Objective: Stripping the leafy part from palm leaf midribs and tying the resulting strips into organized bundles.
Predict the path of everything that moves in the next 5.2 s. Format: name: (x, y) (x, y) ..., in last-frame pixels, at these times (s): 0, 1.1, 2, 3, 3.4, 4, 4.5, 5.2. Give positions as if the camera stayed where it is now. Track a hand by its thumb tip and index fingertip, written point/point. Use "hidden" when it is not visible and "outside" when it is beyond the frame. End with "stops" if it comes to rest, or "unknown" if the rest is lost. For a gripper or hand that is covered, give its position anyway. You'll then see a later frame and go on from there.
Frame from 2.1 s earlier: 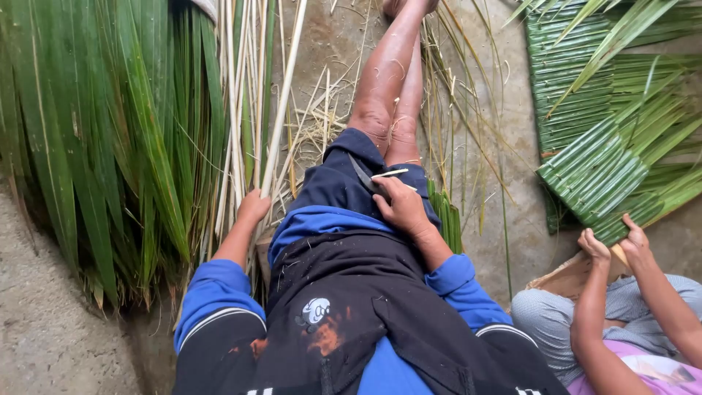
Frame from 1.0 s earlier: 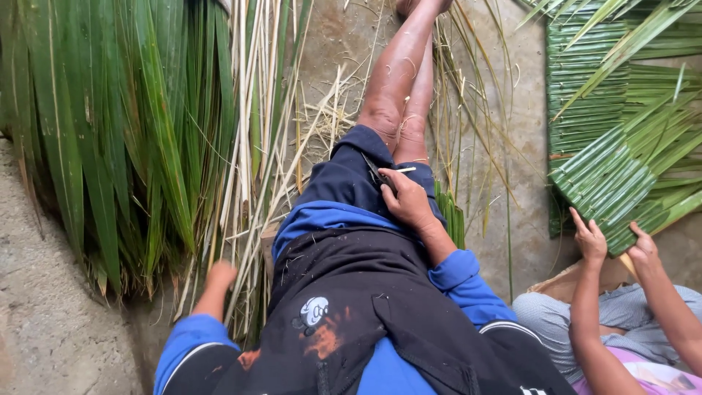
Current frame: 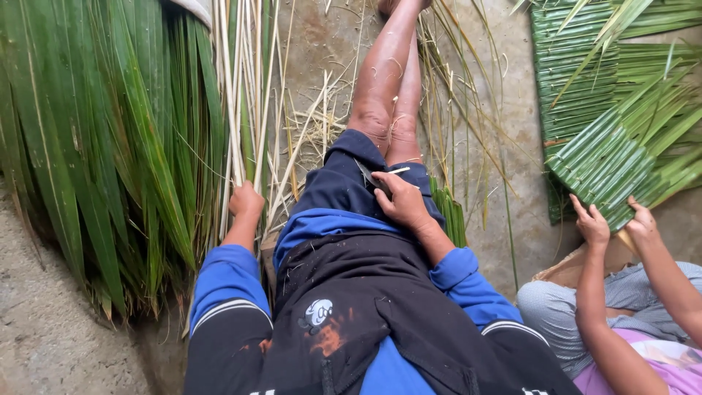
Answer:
long pale split strip: (262, 126) (271, 154) hidden (271, 171) stops
stiff green stalk with pointed tip: (248, 126) (248, 126) (280, 154) hidden hidden hidden hidden hidden
left hand: (256, 195)/(250, 190) (269, 192)/(257, 185) (282, 185)/(281, 191) (206, 136)/(181, 113) (195, 139)/(176, 120) (204, 138)/(192, 126) (222, 126)/(191, 121) (207, 129)/(187, 120)

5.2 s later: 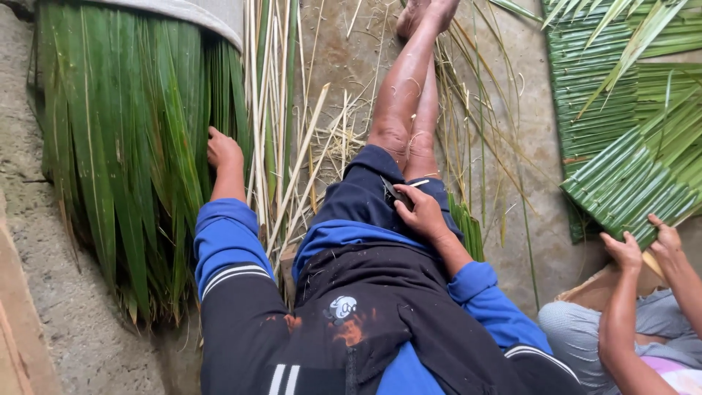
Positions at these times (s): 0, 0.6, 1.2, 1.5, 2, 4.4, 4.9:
knife with wooden handle: (395, 193) (395, 198) (394, 198) (392, 198) (395, 213) stops
bunch of green palm leaves: (226, 110) (226, 144) (230, 141) (231, 173) (318, 154) hidden hidden
left hand: (228, 140)/(210, 131) (229, 249)/(219, 243) (237, 233)/(225, 220) (241, 289)/(227, 273) (294, 317)/(282, 297) (234, 177)/(223, 167) (209, 149)/(195, 136)
right hand: (397, 205)/(394, 186) (392, 206)/(391, 187) (391, 207)/(392, 189) (392, 206)/(398, 182) (317, 288)/(306, 230) unknown

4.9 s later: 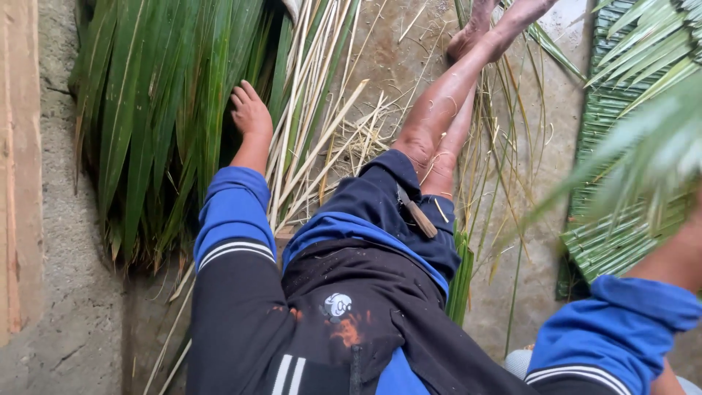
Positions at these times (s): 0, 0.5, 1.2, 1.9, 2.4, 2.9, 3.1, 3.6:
bunch of green palm leaves: hidden (277, 66) (275, 74) (264, 101) (267, 151) (260, 162) (255, 166) (230, 141)
left hand: (249, 100)/(240, 84) (262, 114)/(254, 94) (260, 111)/(254, 105) (254, 176)/(249, 162) (267, 298)/(268, 274) (254, 348)/(248, 324) (249, 375)/(250, 343) (253, 370)/(254, 341)

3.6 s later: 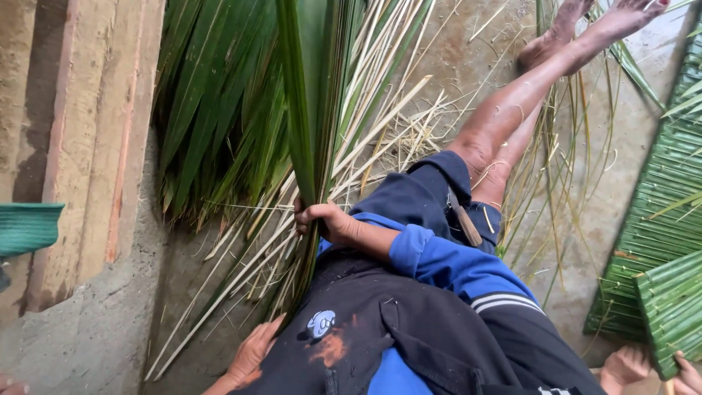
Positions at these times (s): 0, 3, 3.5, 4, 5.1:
left hand: (277, 344)/(283, 316) (317, 147)/(305, 123) (319, 148)/(306, 123) (320, 149)/(311, 123) (362, 154)/(355, 148)

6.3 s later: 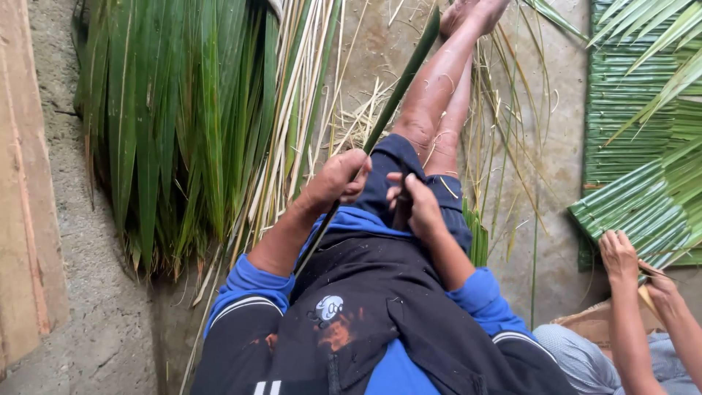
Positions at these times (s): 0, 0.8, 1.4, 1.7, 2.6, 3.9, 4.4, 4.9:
knife with wooden handle: (403, 200) (414, 179) (581, 56) (489, 96) (443, 148) (437, 98) stops
stiff green stalk with pointed tip: (365, 154) (384, 179) (353, 221) (344, 180) (364, 186) (378, 191) (382, 192) (384, 189)
left hand: (360, 152)/(371, 170) (371, 175)/(377, 206) (346, 215)/(347, 240) (331, 173)/(359, 182) (360, 173)/(365, 198) (370, 191)/(368, 212) (374, 194)/(369, 214) (376, 192)/(369, 212)
right hand: (418, 170)/(396, 169) (405, 170)/(392, 160) (571, 15)/(569, 22) (494, 64)/(476, 74) (440, 145)/(433, 157) (409, 102)/(419, 112) (424, 104)/(428, 109) (416, 118)/(424, 121)

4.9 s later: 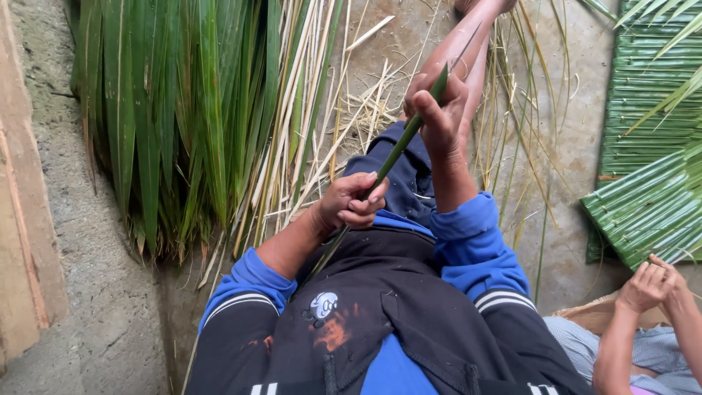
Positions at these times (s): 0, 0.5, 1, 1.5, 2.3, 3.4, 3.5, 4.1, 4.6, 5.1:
knife with wooden handle: (444, 82) (453, 85) (452, 87) (449, 86) (458, 83) (463, 92) (463, 87) (434, 117) (450, 85) (430, 85)
stiff green stalk with pointed tip: (383, 173) (384, 175) (383, 179) (383, 178) (386, 174) (392, 172) (391, 175) (393, 160) (399, 138) (395, 126)
left hand: (375, 176)/(367, 197) (375, 179)/(369, 199) (375, 180)/(369, 200) (374, 181)/(366, 201) (375, 178)/(369, 200) (382, 177)/(376, 199) (382, 177)/(374, 199) (383, 160)/(383, 188) (370, 167)/(381, 180) (380, 154)/(388, 164)
right hand: (417, 97)/(425, 100) (425, 96)/(427, 99) (427, 97)/(434, 105) (423, 94)/(437, 106) (421, 88)/(429, 93) (438, 108)/(440, 110) (442, 104)/(442, 108) (413, 140)/(410, 140) (456, 64)/(449, 88) (411, 101)/(421, 109)

